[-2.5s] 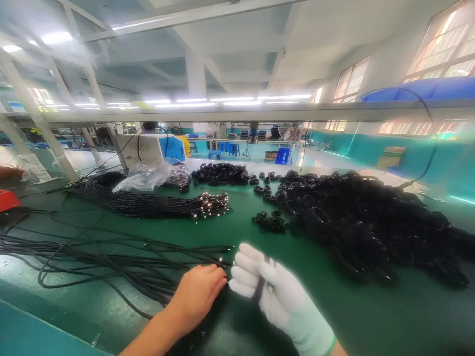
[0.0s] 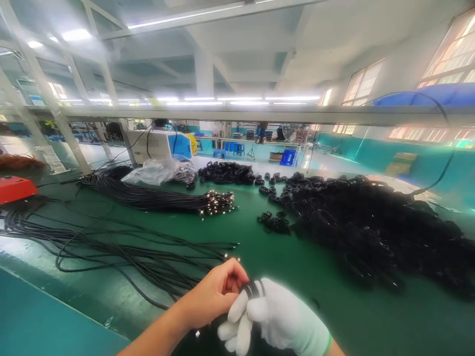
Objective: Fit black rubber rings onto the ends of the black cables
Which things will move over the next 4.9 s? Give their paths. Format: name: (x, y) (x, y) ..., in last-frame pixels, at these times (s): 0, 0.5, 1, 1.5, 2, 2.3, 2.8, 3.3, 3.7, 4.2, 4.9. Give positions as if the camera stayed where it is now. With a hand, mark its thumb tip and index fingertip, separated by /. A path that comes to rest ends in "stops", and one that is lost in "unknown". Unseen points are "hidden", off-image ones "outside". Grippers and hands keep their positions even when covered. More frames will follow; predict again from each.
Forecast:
black cable: (253, 295) (262, 319) (258, 326) (256, 318) (259, 290) (254, 294) (296, 255) (314, 253) (272, 262) (267, 278) (255, 288)
black rubber ring: (315, 304) (315, 304) (315, 304) (315, 304) (315, 304) (315, 304) (304, 293) (294, 283) (257, 263) (252, 292) (259, 311)
left hand: (245, 297)/(245, 286) (249, 302)/(263, 299) (250, 300)/(267, 306) (246, 294)/(266, 300) (248, 278)/(257, 263) (248, 284)/(254, 271) (249, 262)/(249, 264) (290, 287)/(289, 291) (261, 265)/(255, 278) (242, 296)/(241, 299) (252, 319)/(254, 283)
right hand: (254, 305)/(233, 317) outside/(250, 352) (267, 315)/outside (256, 348)/(239, 291) (254, 301)/(239, 291) (245, 301)/(234, 297) (292, 245)/(280, 240) (310, 239)/(300, 232) (255, 263)/(260, 251) (258, 305)/(248, 280) (244, 302)/(246, 258)

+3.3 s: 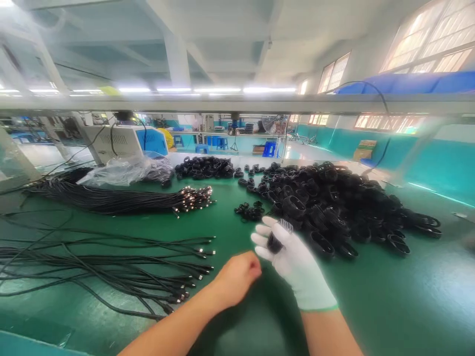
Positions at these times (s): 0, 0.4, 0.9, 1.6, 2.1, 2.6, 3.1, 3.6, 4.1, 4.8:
black cable: (278, 238) (240, 252) (232, 268) (225, 279) (237, 271) (224, 272) (220, 260) (212, 267) (224, 269) (320, 229)
black rubber ring: (259, 269) (221, 255) (210, 285) (224, 301) (208, 282) hidden hidden hidden hidden hidden
left hand: (259, 272)/(258, 277) (228, 257)/(224, 270) (206, 290)/(206, 294) (218, 310)/(223, 275) (215, 276)/(215, 284) (215, 260)/(232, 253) (214, 248)/(217, 252) (203, 264)/(216, 255) (208, 250)/(213, 243) (172, 281)/(174, 281)
right hand: (273, 225)/(267, 220) (222, 256)/(230, 243) (221, 296)/(214, 274) (213, 295)/(218, 252) (232, 289)/(218, 263) (230, 267)/(211, 266) (213, 276)/(213, 255) (208, 289)/(205, 264) (231, 264)/(207, 265) (316, 236)/(327, 227)

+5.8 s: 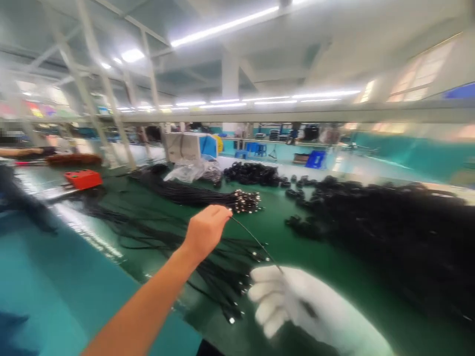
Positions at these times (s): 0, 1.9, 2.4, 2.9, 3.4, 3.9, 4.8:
black cable: (256, 240) (327, 281) (300, 307) (310, 285) (299, 296) (315, 291) (292, 315)
right hand: (288, 267)/(264, 275) (329, 255)/(321, 263) (303, 305)/(285, 299) (325, 258)/(299, 247) (302, 283)/(277, 276) (319, 268)/(303, 260) (290, 300)/(270, 299)

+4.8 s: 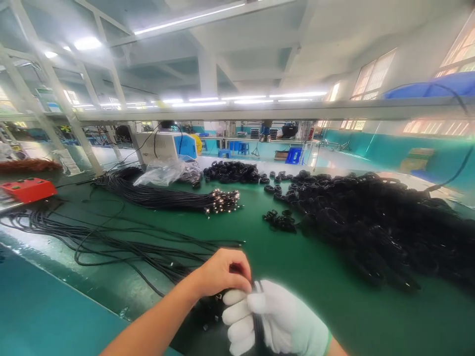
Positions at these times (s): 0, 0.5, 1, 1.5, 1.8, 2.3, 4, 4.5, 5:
black cable: (258, 316) (275, 273) (263, 283) (251, 318) (254, 326) (251, 301) (256, 336) (257, 301) (258, 287)
left hand: (252, 287)/(249, 283) (237, 281)/(241, 291) (249, 292)/(243, 296) (245, 295)/(240, 293) (247, 292)/(241, 287) (243, 282)/(245, 285) (243, 307)/(267, 311) (245, 283)/(265, 288) (247, 271)/(251, 267)
right hand: (253, 303)/(236, 304) (278, 250)/(267, 239) (253, 272)/(244, 262) (241, 307)/(230, 306) (250, 305)/(233, 309) (246, 304)/(230, 315) unknown

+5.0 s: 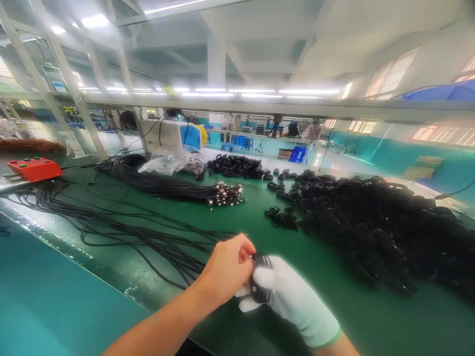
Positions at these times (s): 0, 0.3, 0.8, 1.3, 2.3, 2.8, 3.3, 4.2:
black cable: (260, 277) (257, 275) (268, 271) (282, 255) (270, 263) (277, 264) (286, 265) (291, 269)
black rubber ring: hidden hidden hidden hidden (254, 263) hidden hidden (274, 279)
left hand: (249, 261)/(254, 258) (249, 263)/(250, 264) (255, 239)/(257, 238) (269, 225)/(266, 222) (256, 260)/(252, 266) unknown
right hand: (253, 273)/(241, 276) (245, 285)/(244, 287) (261, 270)/(250, 260) (277, 246)/(266, 241) (258, 254)/(260, 251) unknown

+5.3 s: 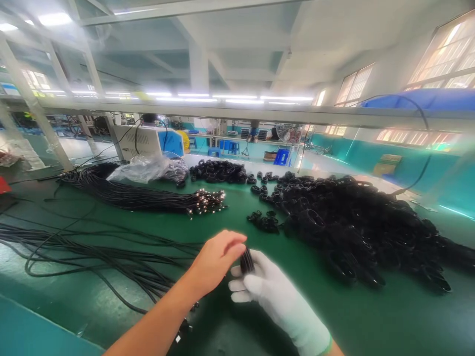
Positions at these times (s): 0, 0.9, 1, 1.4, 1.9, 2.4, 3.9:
black cable: (246, 262) (241, 268) (243, 269) (239, 273) (239, 278) (247, 275) (363, 235)
left hand: (243, 248)/(248, 247) (244, 278)/(239, 277) (242, 273)/(238, 279) (227, 268)/(241, 261) (226, 266)/(239, 262) (237, 258)/(238, 250) (314, 247)/(314, 249)
right hand: (249, 280)/(241, 255) (241, 290)/(236, 266) (242, 288)/(236, 267) (238, 291)/(234, 268) (239, 293)/(231, 269) (259, 273)/(236, 270) (372, 240)/(367, 226)

